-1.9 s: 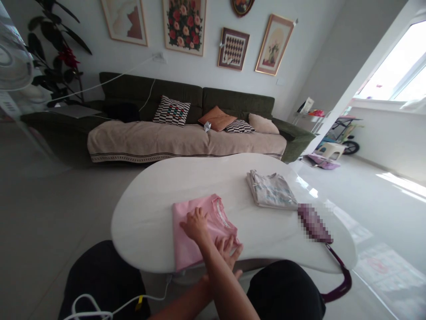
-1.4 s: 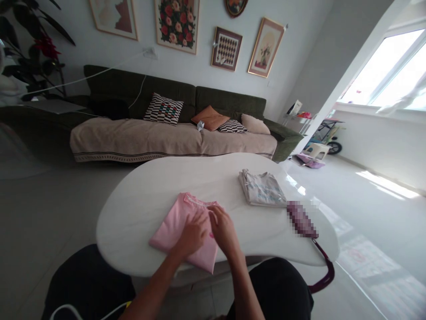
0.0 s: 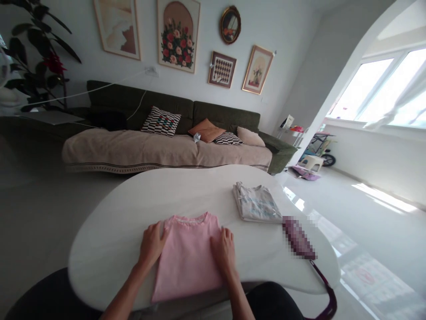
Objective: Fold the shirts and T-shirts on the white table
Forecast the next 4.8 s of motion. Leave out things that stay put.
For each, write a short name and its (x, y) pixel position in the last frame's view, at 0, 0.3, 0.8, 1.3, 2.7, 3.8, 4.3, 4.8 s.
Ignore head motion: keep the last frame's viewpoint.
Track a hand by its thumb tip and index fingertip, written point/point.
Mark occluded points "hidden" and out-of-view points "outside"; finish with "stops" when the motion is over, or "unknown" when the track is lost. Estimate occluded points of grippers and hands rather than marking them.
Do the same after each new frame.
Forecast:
pink T-shirt: (189, 255) (192, 260) (247, 213) (259, 200) hidden (148, 237) stops
stack of white and grey shirts: (257, 203) (257, 203) (257, 203) (257, 203) hidden (146, 221) stops
left hand: (168, 229)/(167, 223) (174, 261)/(171, 253) (235, 204)/(235, 201) (231, 222)/(230, 217) (160, 249)/(160, 235) (142, 187)/(139, 183) unknown
right hand: (217, 238)/(219, 229) (223, 254)/(223, 259) (272, 213)/(271, 213) (282, 209)/(283, 206) unknown

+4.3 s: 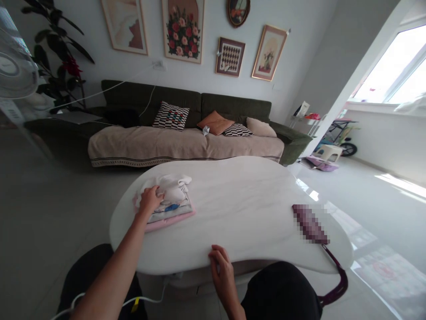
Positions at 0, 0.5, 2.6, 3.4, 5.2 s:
white T-shirt with pink print: hidden hidden (243, 233) (219, 176) hidden
right hand: (215, 260)/(209, 259) (215, 260)/(209, 259) (269, 185)/(251, 192) (295, 174)/(300, 180) (197, 245)/(188, 241)

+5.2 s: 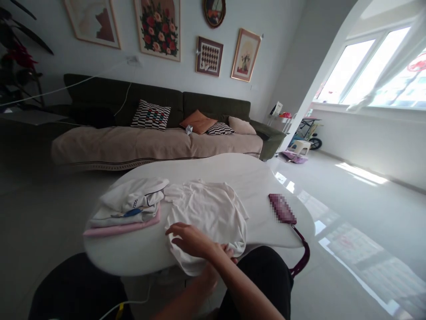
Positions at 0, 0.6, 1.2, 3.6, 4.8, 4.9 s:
white T-shirt with pink print: hidden (203, 215) (205, 219) (236, 201) (219, 204) (218, 204)
right hand: (178, 240)/(170, 237) (236, 237)/(230, 230) (270, 194)/(267, 190) unknown

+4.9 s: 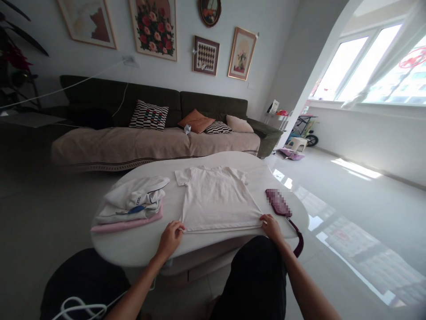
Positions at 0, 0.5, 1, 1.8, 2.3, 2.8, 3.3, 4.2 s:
left hand: (180, 232)/(185, 232) (180, 232)/(184, 231) (180, 228)/(182, 228) (200, 229)/(203, 231) (202, 221)/(203, 225) (200, 230)/(201, 234) (205, 213)/(208, 216) (190, 177)/(191, 177)
right hand: (266, 224)/(259, 221) (265, 224)/(259, 222) (267, 224)/(261, 220) (247, 225)/(244, 227) (249, 221)/(246, 223) (251, 229)/(247, 230) (246, 217)/(242, 218) (238, 190)/(236, 193)

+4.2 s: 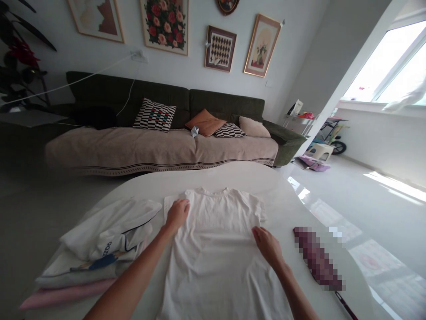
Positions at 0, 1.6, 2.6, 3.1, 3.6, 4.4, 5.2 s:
white T-shirt with pink print: (220, 249) (215, 239) hidden (224, 250) (238, 247) stops
left hand: (188, 206)/(190, 204) (196, 190)/(192, 189) unknown
right hand: (255, 232)/(252, 234) (232, 199)/(234, 193) outside/(160, 277) (179, 311)/(171, 308) (221, 299)/(224, 303) (218, 303)/(217, 276) (264, 206)/(265, 209)

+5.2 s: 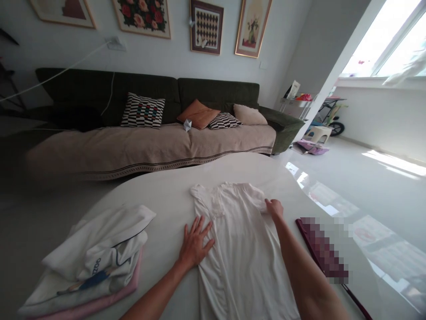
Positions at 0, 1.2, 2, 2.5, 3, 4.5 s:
white T-shirt with pink print: (241, 244) (227, 237) (229, 253) (227, 253) outside (219, 240)
left hand: (214, 241)/(213, 222) (213, 241)/(212, 223) (213, 259)/(214, 238) outside/(230, 311) outside (175, 257)/(180, 253)
right hand: (265, 199)/(266, 202) (208, 202)/(206, 195) outside outside/(241, 297) unknown

